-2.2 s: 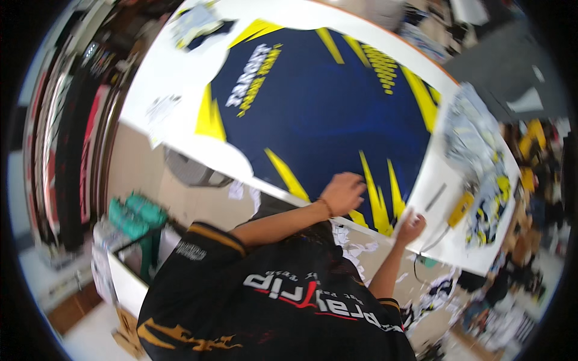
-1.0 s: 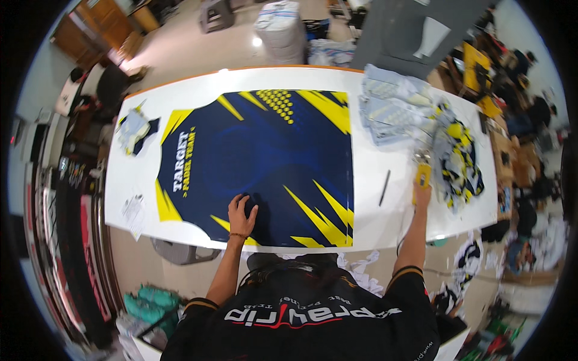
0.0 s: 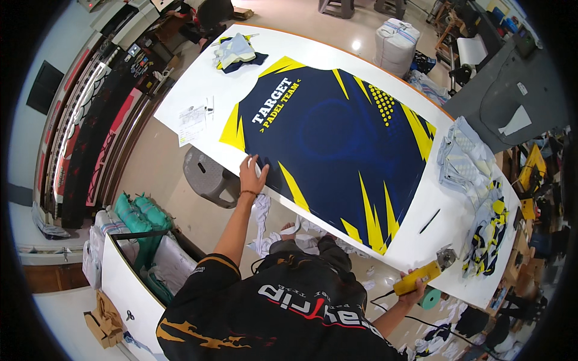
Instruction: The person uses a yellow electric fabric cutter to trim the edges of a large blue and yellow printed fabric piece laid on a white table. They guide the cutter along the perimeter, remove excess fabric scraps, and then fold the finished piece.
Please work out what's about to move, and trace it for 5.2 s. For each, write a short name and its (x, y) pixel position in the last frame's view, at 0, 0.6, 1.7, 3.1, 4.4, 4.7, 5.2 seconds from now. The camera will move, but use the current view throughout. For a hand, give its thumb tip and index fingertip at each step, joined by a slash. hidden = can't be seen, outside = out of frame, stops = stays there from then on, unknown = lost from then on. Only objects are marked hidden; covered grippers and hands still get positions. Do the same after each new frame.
yellow electric fabric cutter: (425, 273) (300, 300) (397, 288) (420, 257) (427, 229) (428, 222) (430, 207)
left hand: (267, 167)/(256, 156) (255, 134)/(242, 126) (296, 157)/(286, 136) unknown
right hand: (420, 278)/(423, 269) (374, 300)/(384, 289) (361, 291)/(388, 287) (360, 281)/(385, 274) (379, 258)/(404, 249) (384, 250)/(408, 240) (394, 233)/(417, 223)

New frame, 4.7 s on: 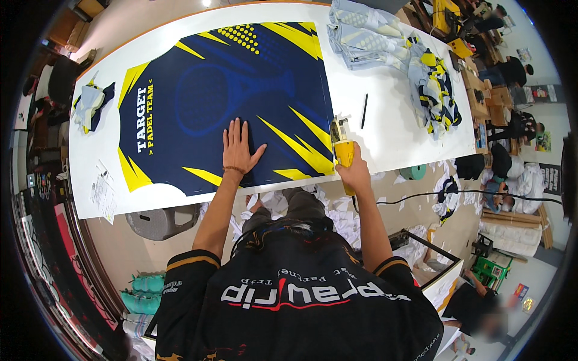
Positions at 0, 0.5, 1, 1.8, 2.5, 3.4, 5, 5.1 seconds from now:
yellow electric fabric cutter: (343, 147) (342, 127) (339, 106) (335, 76) (330, 52) (323, 26) (376, 119) (375, 118)
thin navy and yellow fabric strip: hidden (335, 145) (335, 145) (335, 145) (335, 145) (335, 145) (204, 249) (202, 250)
right hand: (339, 167)/(356, 142) (337, 145)/(353, 122) (335, 123)/(350, 101) (330, 91)/(344, 72) (325, 63)/(337, 46) (318, 36)/(331, 23) (375, 135)/(374, 126) (373, 133)/(371, 125)

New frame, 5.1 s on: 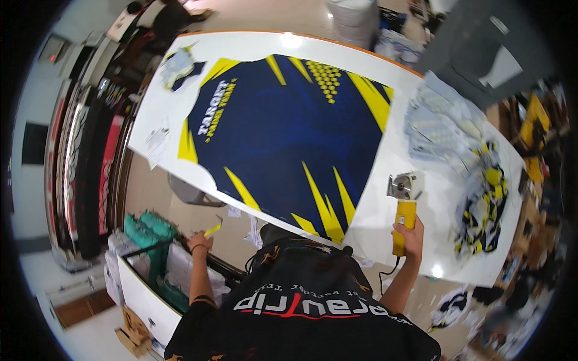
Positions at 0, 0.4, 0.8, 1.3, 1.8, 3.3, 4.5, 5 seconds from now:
yellow electric fabric cutter: (406, 210) (396, 191) (391, 195) (399, 199) (401, 197) (382, 238) (370, 228) (341, 223)
left hand: (211, 237)/(203, 234) (254, 220)/(251, 221) (240, 211)/(238, 213) (235, 213)/(235, 216) (231, 205)/(231, 208) (329, 244)/(321, 242) (238, 237)/(239, 236) (183, 165)/(186, 165)
right hand: (395, 224)/(399, 215) (390, 204)/(394, 197) (385, 207)/(389, 201) (392, 206)/(395, 202) (396, 202)/(397, 202) (388, 252)/(390, 232) (357, 240)/(367, 226) (320, 227)/(341, 222)

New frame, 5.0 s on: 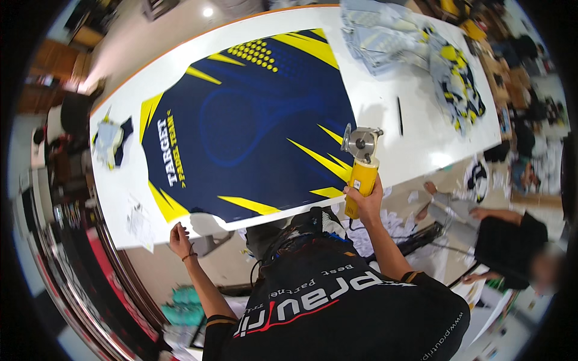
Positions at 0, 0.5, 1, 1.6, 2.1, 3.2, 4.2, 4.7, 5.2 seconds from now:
yellow electric fabric cutter: (363, 171) (361, 205) (322, 237) (369, 219) (407, 122) (347, 22) (343, 24) (341, 22) (337, 23)
left hand: (179, 224)/(181, 223) (204, 170)/(204, 165) (196, 171)/(195, 163) unknown
right hand: (348, 188)/(362, 171) (337, 213)/(357, 207) (301, 243)/(320, 241) (354, 233)/(372, 223) (406, 147)/(415, 122) (366, 27)/(350, 15) (362, 28)/(345, 15) (359, 27)/(343, 14) (356, 26)/(338, 14)

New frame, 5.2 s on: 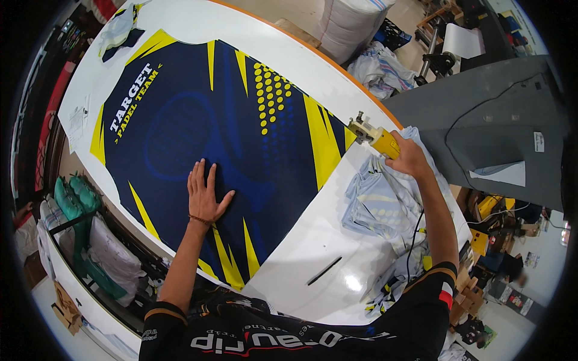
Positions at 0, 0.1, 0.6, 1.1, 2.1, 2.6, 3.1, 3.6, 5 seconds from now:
yellow electric fabric cutter: (379, 140) (378, 139) (375, 135) (375, 137) (370, 133) (365, 127) (360, 120) (354, 114) (331, 94)
right hand: (389, 162)/(391, 133) (388, 161)/(391, 133) (386, 157)/(388, 129) (384, 158)/(386, 132) (380, 155)/(382, 128) (376, 148)/(378, 124) (370, 141)/(371, 118) (364, 135)/(366, 111) (343, 115)/(345, 89)

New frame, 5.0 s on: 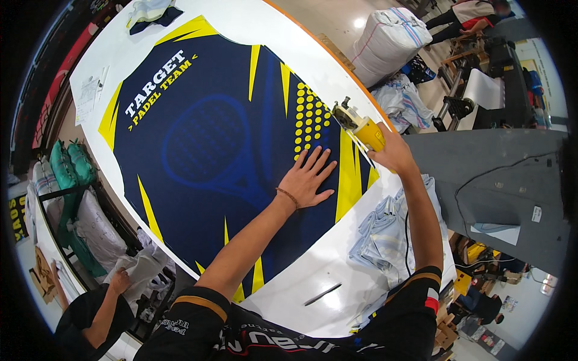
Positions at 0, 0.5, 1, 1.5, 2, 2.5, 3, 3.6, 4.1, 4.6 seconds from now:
yellow electric fabric cutter: (364, 130) (357, 119) (349, 108) (339, 95) (330, 85) (318, 72) (309, 61) (300, 52) (303, 38) (436, 155)
left hand: (332, 191)/(334, 162) (333, 191)/(335, 163) (334, 192)/(335, 164) (335, 192)/(336, 164) (336, 194)/(337, 165) (336, 194)/(337, 165) (336, 194)/(339, 166) (338, 195)/(339, 166) (336, 195)/(337, 166) (337, 131)/(332, 121)
right hand: (372, 153)/(378, 128) (366, 143)/(372, 116) (357, 131)/(365, 107) (347, 118)/(355, 93) (337, 105)/(346, 81) (326, 93)/(336, 70) (316, 79)/(326, 56) (308, 69)/(318, 45) (305, 58)/(319, 40) (424, 169)/(424, 156)

